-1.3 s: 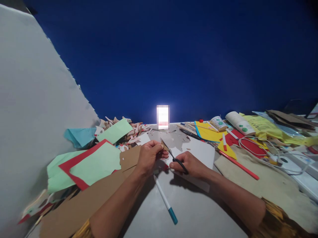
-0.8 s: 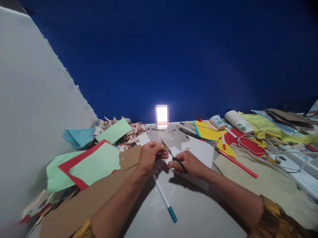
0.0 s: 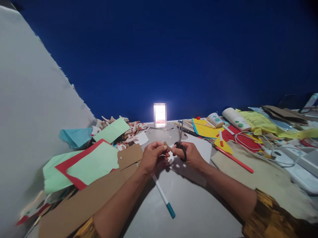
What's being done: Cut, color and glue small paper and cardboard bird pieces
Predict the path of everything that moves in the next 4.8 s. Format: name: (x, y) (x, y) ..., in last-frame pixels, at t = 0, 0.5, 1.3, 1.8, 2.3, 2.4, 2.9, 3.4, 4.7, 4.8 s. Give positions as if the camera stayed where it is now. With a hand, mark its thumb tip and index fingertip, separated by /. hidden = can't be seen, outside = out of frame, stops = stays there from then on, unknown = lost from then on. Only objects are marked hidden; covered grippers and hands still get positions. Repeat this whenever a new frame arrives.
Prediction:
black-handled scissors: (180, 141) (179, 144) (190, 134) (189, 134) (188, 140) stops
small brown cardboard piece: (167, 147) (170, 151) (143, 166) (142, 167) (139, 153) (147, 157) (161, 154) stops
long brown cardboard strip: (88, 200) (88, 200) (88, 200) (88, 200) (88, 200) (88, 200) (88, 200) (88, 200) (110, 189) (108, 190)
square brown cardboard piece: (130, 156) (130, 156) (130, 156) (130, 156) (130, 156) (130, 156) (130, 156) (130, 156) (135, 153) (134, 153)
white bird cutout with red beak: hidden hidden (168, 159) (168, 159) (168, 159) (168, 159) (168, 159) (168, 160) (166, 179) (166, 179)
left hand: (169, 147)/(164, 149) (171, 147)/(168, 151) (141, 137)/(139, 134) (137, 173)/(141, 170) (139, 150)/(138, 152) (143, 153)/(143, 154) (135, 161)/(124, 154) (163, 167)/(160, 167) (131, 160)/(126, 154) (130, 161)/(125, 153)
right hand: (170, 151)/(173, 153) (171, 154)/(175, 155) (189, 143)/(196, 144) (190, 142)/(195, 141) (192, 143)/(195, 142) (192, 144)/(195, 143) (191, 147)/(195, 146) stops

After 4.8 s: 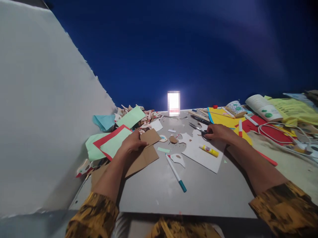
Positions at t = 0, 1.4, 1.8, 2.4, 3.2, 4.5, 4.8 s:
black-handled scissors: (201, 130) (202, 131) (203, 131) (202, 129) (236, 98) (233, 105) (222, 117)
long brown cardboard strip: (131, 163) hidden (120, 142) stops
square brown cardboard piece: (150, 137) hidden (139, 134) stops
white sheet with cut edge: (204, 151) (204, 151) (204, 151) (204, 151) (204, 151) (195, 119) (217, 150)
right hand: (206, 136)/(209, 135) (205, 136)/(209, 135) (208, 135)/(209, 132) (209, 134)/(212, 134) (235, 104)/(241, 111) (232, 108)/(241, 115) unknown

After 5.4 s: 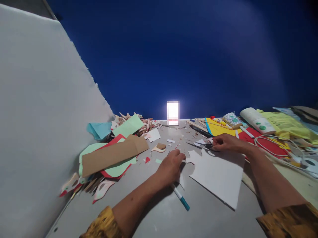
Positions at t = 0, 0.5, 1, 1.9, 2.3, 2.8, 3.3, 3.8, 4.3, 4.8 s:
small brown cardboard piece: hidden hidden (184, 158) (183, 163) (191, 146) stops
long brown cardboard strip: (115, 154) (115, 154) (115, 154) (115, 154) (117, 155) (100, 158) (82, 161) (78, 160) (75, 158) (75, 158)
square brown cardboard piece: (138, 143) (138, 143) (138, 143) (138, 143) (138, 143) (138, 143) (138, 143) (116, 129) (108, 143) (108, 143)
large green paper sheet: (118, 167) (118, 167) (118, 167) (118, 167) (118, 167) (118, 167) (118, 167) (118, 167) (114, 160) (89, 163)
left hand: (182, 165)/(186, 162) (184, 164)/(187, 158) (183, 160)/(183, 164) (184, 163)/(183, 165) (133, 157)/(133, 137) unknown
right hand: (212, 149)/(217, 149) (190, 158)/(191, 159) (188, 159)/(190, 162) (186, 161)/(186, 165) (195, 146)/(195, 149) (194, 148)/(194, 151) (193, 150)/(195, 156) stops

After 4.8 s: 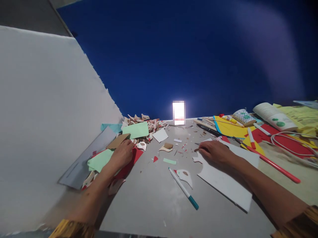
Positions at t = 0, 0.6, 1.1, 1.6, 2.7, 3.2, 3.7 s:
small brown cardboard piece: (197, 144) (197, 144) (213, 127) (215, 125) (217, 124) stops
large green paper sheet: (103, 159) (126, 161) stops
left hand: (132, 150)/(135, 151) (154, 123)/(153, 121) (144, 116)/(143, 112) (145, 117)/(143, 113) (153, 116)/(152, 117) (134, 104)/(134, 103) (139, 117)/(141, 115)
right hand: (200, 149)/(201, 154) (201, 148)/(202, 152) (217, 127)/(214, 129) (218, 125)/(218, 128) stops

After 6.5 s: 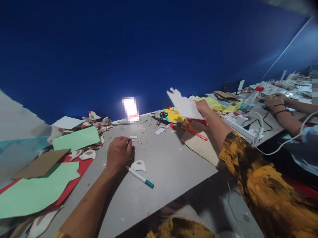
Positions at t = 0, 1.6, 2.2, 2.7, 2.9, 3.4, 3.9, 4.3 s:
small brown cardboard piece: hidden hidden (140, 134) (138, 140) (137, 142) (136, 143) (130, 144) (128, 144)
left hand: (131, 143)/(132, 144) (135, 138)/(136, 137) (128, 144)/(133, 144) (133, 143)/(132, 142) (139, 145)/(137, 147) (139, 145)/(137, 147) (132, 143)/(130, 146) (129, 143)/(129, 146)

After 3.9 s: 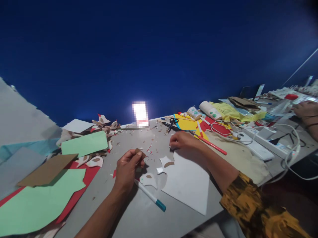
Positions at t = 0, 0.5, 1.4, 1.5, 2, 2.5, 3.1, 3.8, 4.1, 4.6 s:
black-handled scissors: (172, 123) (171, 125) (152, 154) (149, 159) (153, 154) (160, 149) (162, 147) (161, 149) stops
small brown cardboard piece: (141, 153) (138, 153) (137, 152) (140, 154) (139, 153) (148, 158) (152, 158) (154, 163) (155, 164) (155, 166)
left hand: (143, 153)/(141, 156) (140, 152)/(139, 155) (140, 153)/(143, 153) (143, 154)/(144, 154) (140, 153)/(137, 155) (148, 159)/(146, 161) (151, 159)/(147, 163) (154, 165)/(152, 167) (156, 165)/(153, 170) (156, 168)/(153, 169)

